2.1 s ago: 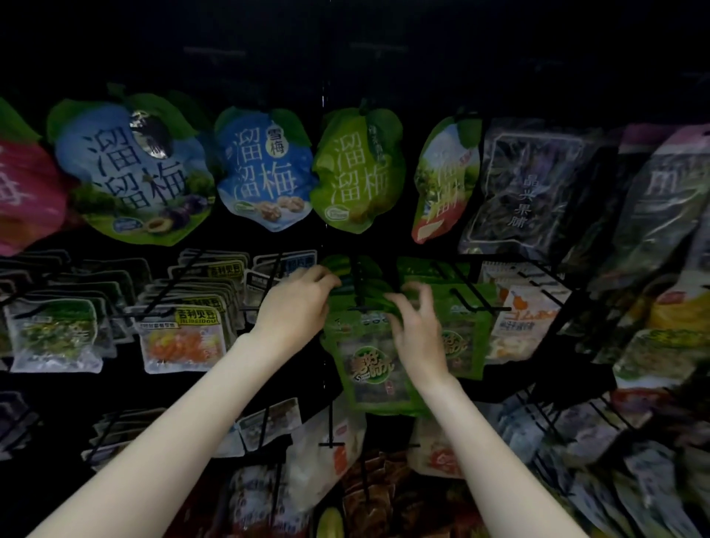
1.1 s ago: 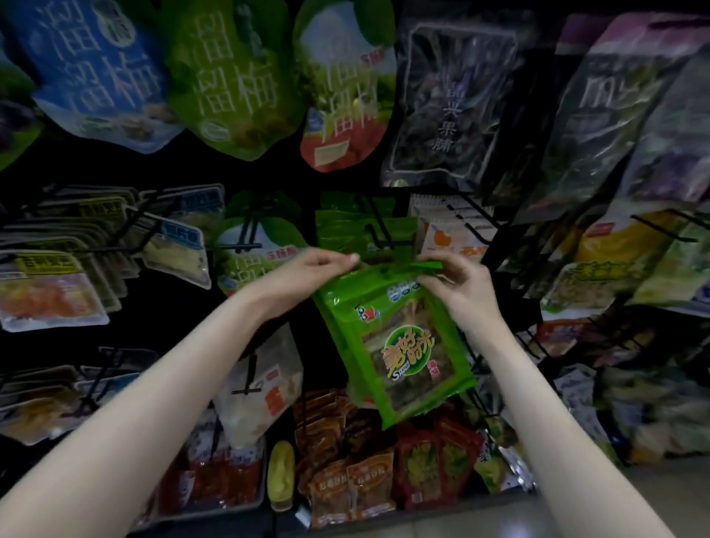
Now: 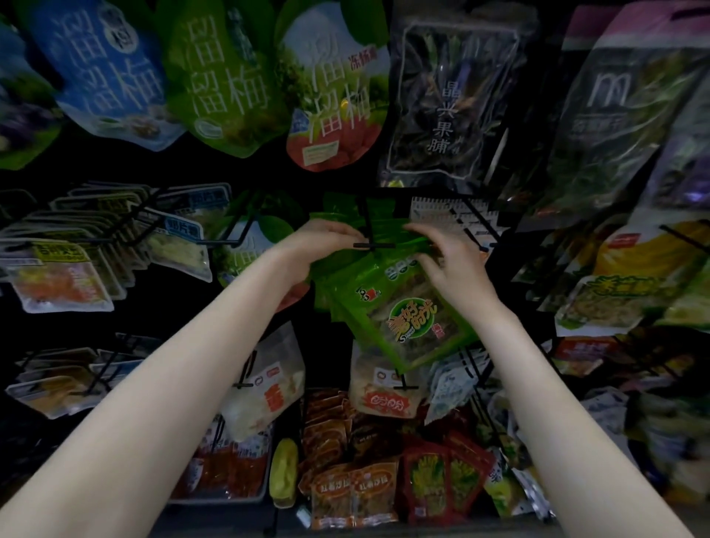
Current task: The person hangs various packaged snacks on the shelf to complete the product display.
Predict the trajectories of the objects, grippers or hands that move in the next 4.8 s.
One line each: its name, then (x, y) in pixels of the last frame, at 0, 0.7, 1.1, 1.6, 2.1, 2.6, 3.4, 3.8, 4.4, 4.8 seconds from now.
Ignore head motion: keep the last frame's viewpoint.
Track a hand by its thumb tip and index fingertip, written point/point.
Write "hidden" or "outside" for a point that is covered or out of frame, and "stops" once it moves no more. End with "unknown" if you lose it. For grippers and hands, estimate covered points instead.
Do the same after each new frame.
green seaweed snack packs: (404, 311) (377, 320) (382, 323) (359, 290) (356, 282) stops
sky-blue and red bayberry pouch: (253, 251) (253, 251) (253, 251) (253, 251) (259, 263) (267, 291) (264, 203) (346, 119) (342, 115) (339, 93)
left hand: (368, 243)/(368, 244) (357, 244)/(354, 231) (353, 243)/(356, 237) (302, 292)/(306, 245) (218, 309)/(214, 265) (155, 300)/(148, 248) (162, 197)/(141, 89) (276, 81)/outside outside (197, 156)/(207, 128)
right hand: (415, 255)/(405, 221) (398, 258)/(396, 231) (400, 261)/(399, 225) (396, 264)/(391, 209) (277, 278)/(288, 232) (267, 268)/(284, 256) (231, 151)/(249, 100) (362, 57)/outside (365, 40)/outside (285, 161)/(270, 122)

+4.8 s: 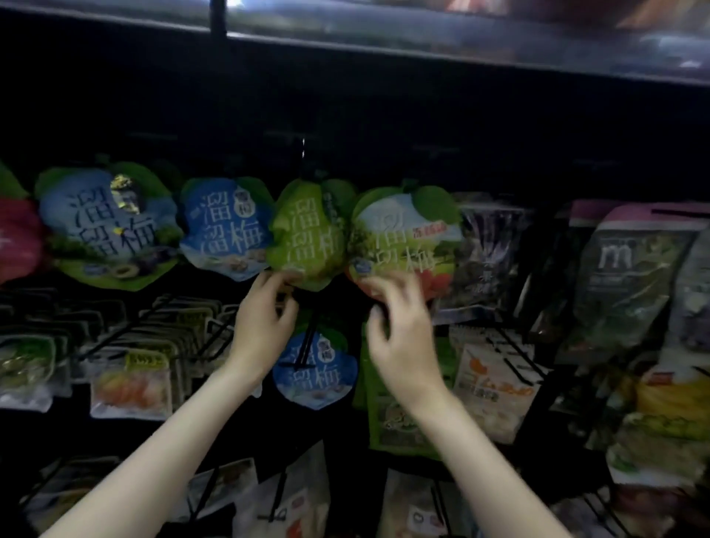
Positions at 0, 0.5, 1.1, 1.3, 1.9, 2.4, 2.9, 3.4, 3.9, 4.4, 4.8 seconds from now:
blue snow plum pouch: (315, 366) (312, 369) (265, 446) (215, 434) (153, 288) (194, 248) (203, 227) stops
green plum pouch: hidden hidden (265, 345) (265, 345) (265, 345) (265, 345) (265, 345) (265, 345) (313, 348) (301, 414) (272, 471)
left hand: (293, 292)/(303, 272) (254, 358)/(269, 333) (225, 390)/(243, 360) (155, 372)/(178, 343) (107, 246)/(108, 191) (180, 178)/(192, 162) (178, 298)/(201, 280) (274, 349)/(286, 310) (302, 349)/(302, 312) (285, 389)/(289, 338) (236, 444)/(251, 425)
right hand: (369, 305)/(361, 277) (327, 349)/(330, 332) (275, 399)/(283, 387) (232, 373)/(213, 373) (203, 246)/(179, 206) (230, 207)/(218, 171) (281, 287)/(273, 261) (314, 341)/(323, 326) (321, 334)/(337, 307) (325, 373)/(326, 365) (296, 406)/(287, 398)

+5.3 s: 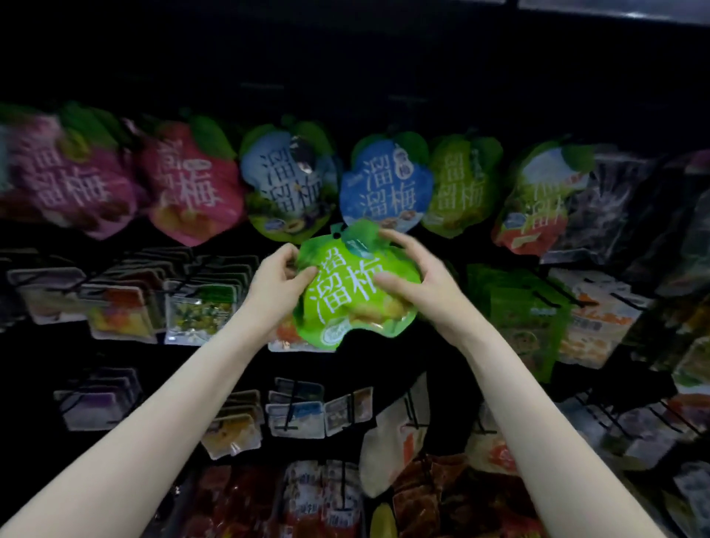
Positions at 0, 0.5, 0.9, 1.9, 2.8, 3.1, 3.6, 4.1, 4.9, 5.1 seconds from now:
green plum pouch: (353, 284) (372, 239) (489, 197) (486, 198) (492, 205) (480, 207) (488, 192) (473, 201) (447, 174) (447, 174)
left hand: (314, 270)/(304, 273) (335, 215)/(328, 216) (451, 171)/(453, 141) (502, 168)/(503, 137) (502, 148)/(509, 112) (496, 141)/(495, 111) (509, 112)/(508, 107) (488, 125)/(488, 116) (433, 312)/(441, 280) (439, 319)/(437, 288)
right hand: (371, 279)/(375, 235) (391, 272)/(397, 222) (501, 209)/(523, 160) (510, 201)/(524, 158) (521, 202)/(536, 157) (518, 201)/(530, 158) (535, 184)/(551, 138) (521, 190)/(536, 153) (451, 300)/(464, 275) (436, 295)/(461, 273)

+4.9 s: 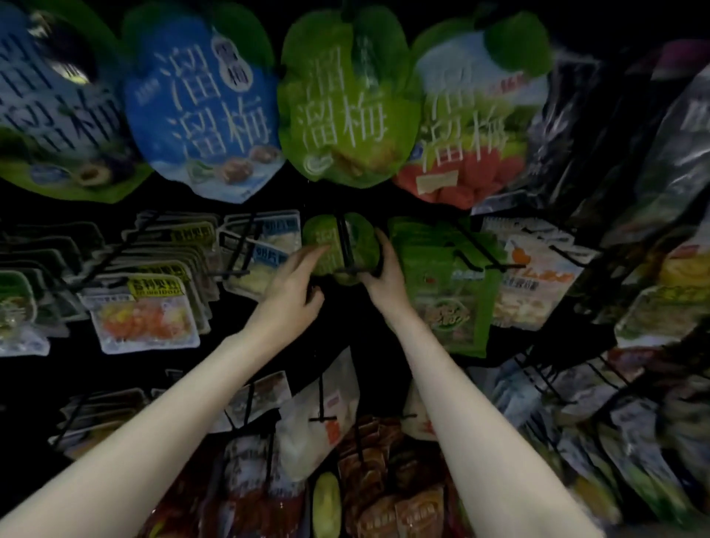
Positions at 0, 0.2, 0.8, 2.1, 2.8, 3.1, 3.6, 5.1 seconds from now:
blue snow plum pouch: (206, 106) (206, 106) (206, 106) (206, 106) (206, 106) (206, 106) (212, 112) (167, 103)
green plum pouch: (342, 246) (341, 249) (340, 291) (326, 190) (360, 102) (348, 100) stops
left hand: (320, 286)/(330, 241) (331, 294)/(328, 252) (317, 317)/(318, 269) (298, 200)/(271, 53) (347, 85)/outside (333, 154)/(352, 70) (160, 129)/(123, 69) outside
right hand: (355, 265)/(374, 230) (343, 258)/(377, 227) (372, 283)/(372, 271) (383, 136)/(368, 37) (395, 64)/outside (394, 92)/(371, 5) (242, 142)/(218, 66) (56, 187)/(121, 179)

